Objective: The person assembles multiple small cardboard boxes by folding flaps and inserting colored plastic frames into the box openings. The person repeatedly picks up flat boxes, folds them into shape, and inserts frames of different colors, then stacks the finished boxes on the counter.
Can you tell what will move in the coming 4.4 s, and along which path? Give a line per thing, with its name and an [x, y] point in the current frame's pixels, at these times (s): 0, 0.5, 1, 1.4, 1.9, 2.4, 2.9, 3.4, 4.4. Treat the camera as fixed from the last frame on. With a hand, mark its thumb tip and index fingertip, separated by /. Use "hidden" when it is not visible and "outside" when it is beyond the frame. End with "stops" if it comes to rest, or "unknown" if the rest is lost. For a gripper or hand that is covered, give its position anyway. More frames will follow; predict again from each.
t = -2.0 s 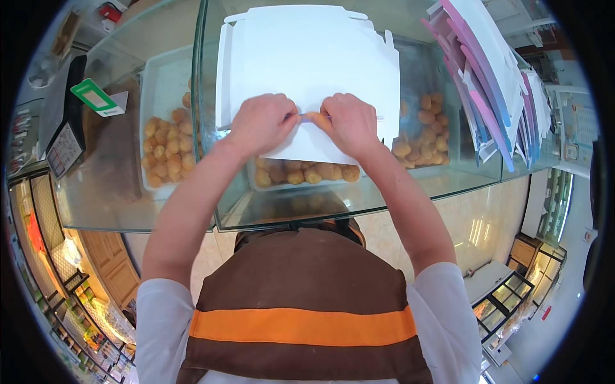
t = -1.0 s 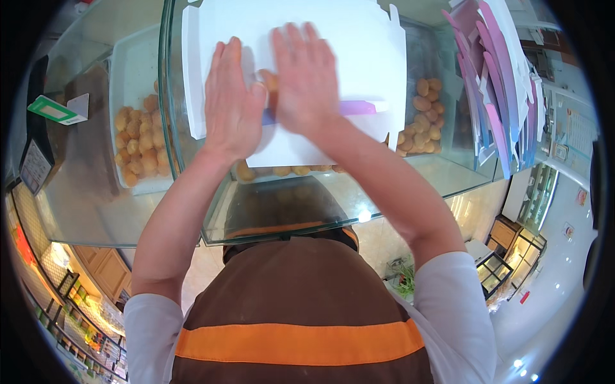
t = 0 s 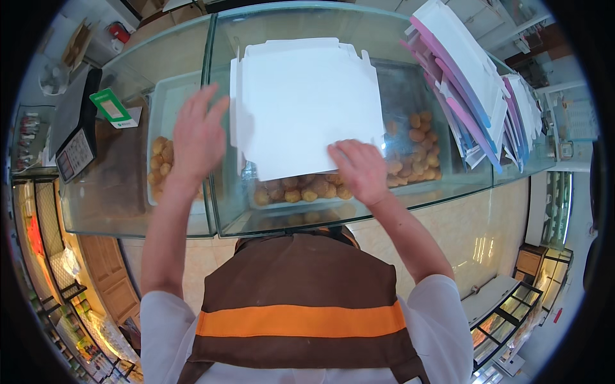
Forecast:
white cardboard box blank with pink-blue flaps: [307, 108] [307, 95] [307, 92] [304, 92] [306, 88] [303, 91] [302, 81] [302, 113] [292, 92]
left hand: [227, 126]/[233, 108] [293, 148]/[290, 136] [290, 138]/[289, 113] [296, 148]/[296, 138] [298, 126]/[295, 105] [298, 122]/[278, 80] [296, 117]/[284, 84] [237, 129]/[258, 118] [280, 147]/[286, 133]
right hand: [344, 163]/[335, 148] [317, 145]/[325, 143] [345, 121]/[354, 97] [318, 148]/[317, 138] [312, 119]/[322, 123] [340, 102]/[345, 76] [345, 94]/[361, 70] [369, 148]/[359, 129] [294, 127]/[307, 124]

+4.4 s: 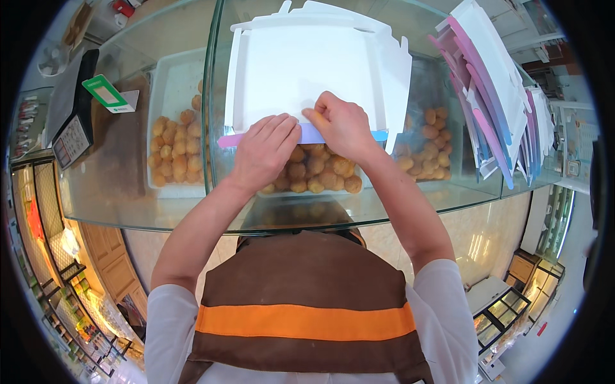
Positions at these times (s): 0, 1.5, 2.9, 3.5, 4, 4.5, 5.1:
white cardboard box blank with pink-blue flaps: [306, 82] [309, 71] [296, 66] [324, 109] [493, 93] stops
white box blank with blue-pink printed side: [392, 82] [392, 82] [392, 82] [392, 82] [330, 72] [301, 145] [300, 143]
left hand: [289, 141]/[297, 127] [290, 81]/[287, 52] [287, 128]/[289, 107] [319, 198]/[318, 162] [303, 158]/[293, 114] [285, 231]/[276, 209] [277, 216]/[274, 204]
right hand: [306, 120]/[320, 117] [301, 77]/[311, 64] [368, 100]/[381, 87] [370, 135]/[375, 121] [465, 126]/[468, 120] [318, 232]/[325, 205] [331, 211]/[337, 199]

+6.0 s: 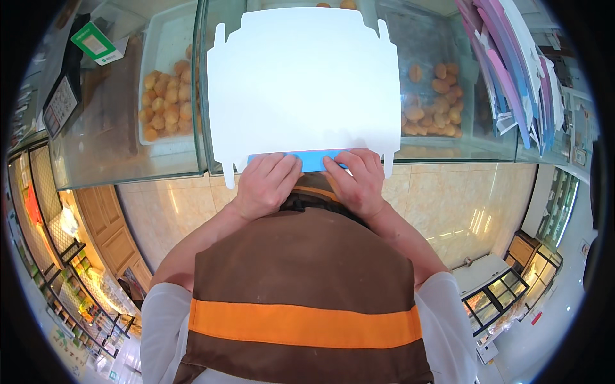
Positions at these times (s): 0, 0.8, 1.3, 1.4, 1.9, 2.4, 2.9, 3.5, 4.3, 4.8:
white box blank with blue-pink printed side: [304, 88] [310, 46] [308, 43] [309, 42] [305, 44] [309, 45] [324, 40] [328, 30] [319, 80] [318, 83]
left hand: [296, 174]/[300, 162] [306, 92]/[306, 50] [304, 88]/[306, 48] [299, 90]/[306, 50] [307, 88]/[307, 48] [306, 128]/[324, 109] [302, 127]/[311, 98] [309, 81]/[316, 61] [296, 174]/[312, 150] [302, 151]/[299, 149]
right hand: [328, 171]/[328, 160] [312, 65]/[317, 33] [312, 60]/[316, 31] [336, 60]/[340, 29] [323, 60]/[341, 27] [419, 85]/[408, 56] [336, 123]/[329, 104] [328, 86]/[333, 76] [332, 173]/[336, 156] [330, 153]/[344, 155]

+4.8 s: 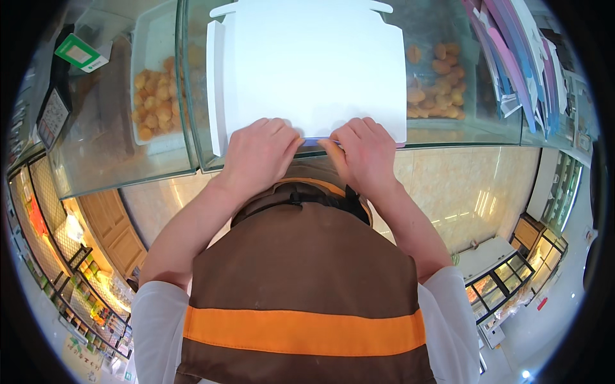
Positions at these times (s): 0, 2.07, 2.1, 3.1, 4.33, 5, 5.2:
white box blank with blue-pink printed side: [307, 69] [305, 46] [304, 41] [303, 56] [305, 74] [292, 61] [288, 59]
left hand: [297, 142]/[293, 139] [294, 134]/[299, 129] [289, 130]/[294, 126] [282, 144]/[285, 130] [293, 158]/[299, 148] [289, 120]/[271, 58] [299, 128]/[278, 59]
right hand: [327, 142]/[341, 144] [412, 91]/[391, 60] [409, 93]/[389, 63] [322, 143]/[329, 131] [325, 160]/[330, 150] [298, 88]/[306, 54] [343, 82]/[356, 46]

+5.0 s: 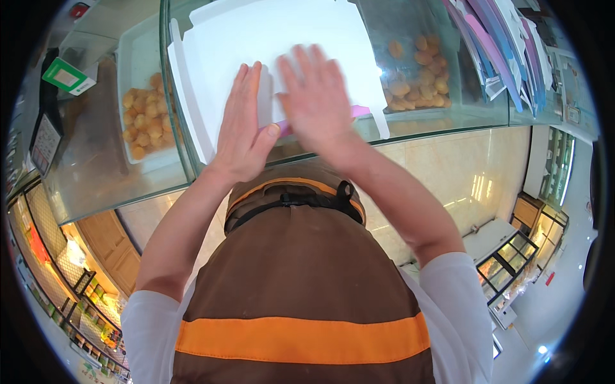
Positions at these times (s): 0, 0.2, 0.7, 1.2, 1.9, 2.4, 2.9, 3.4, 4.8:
white box blank with blue-pink printed side: [277, 67] [272, 66] [274, 66] [283, 46] [274, 66] [278, 56] [291, 40] [288, 45] [277, 75]
left hand: [279, 126]/[256, 66] [289, 132]/[262, 67] [246, 112]/[239, 80] [249, 96]/[267, 87] [272, 172]/[264, 126] [263, 132]/[268, 114] [251, 90]/[245, 74] [231, 106]/[234, 84] [265, 136]/[266, 89]
right hand: [284, 94]/[290, 59] [328, 83]/[338, 47] [327, 56]/[358, 23] [362, 122]/[362, 83] [313, 159]/[316, 132] [312, 122]/[315, 111] [300, 90]/[321, 87] [316, 110]/[322, 95] [289, 105]/[288, 73]

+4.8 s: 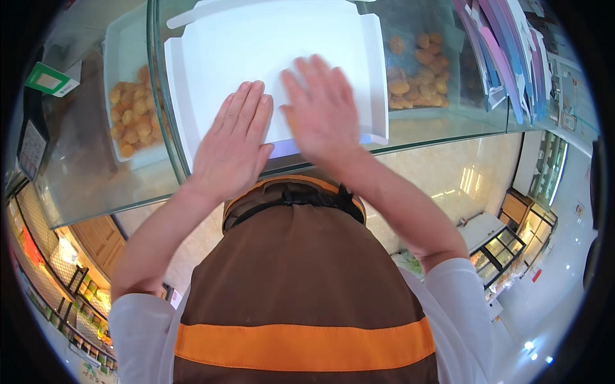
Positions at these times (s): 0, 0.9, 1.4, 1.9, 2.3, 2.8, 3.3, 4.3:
white box blank with blue-pink printed side: [277, 77] [285, 69] [307, 69] [321, 73] [332, 37] outside [87, 194] [120, 192]
white cardboard box blanks with creased flaps: hidden hidden hidden [355, 135] [354, 82] [424, 76] stops
left hand: [262, 141]/[264, 92] [280, 162]/[272, 143] [303, 170]/[295, 159] [317, 140]/[321, 150] [289, 89]/[287, 105] [110, 292]/[96, 117] [55, 265]/[32, 206] [57, 225]/[67, 193]
right hand: [288, 108]/[289, 74] [378, 95]/[402, 71] [326, 166]/[323, 160] [329, 145]/[352, 115] [388, 112]/[410, 88] [478, 55]/[448, 9] outside [307, 100]/[287, 82]

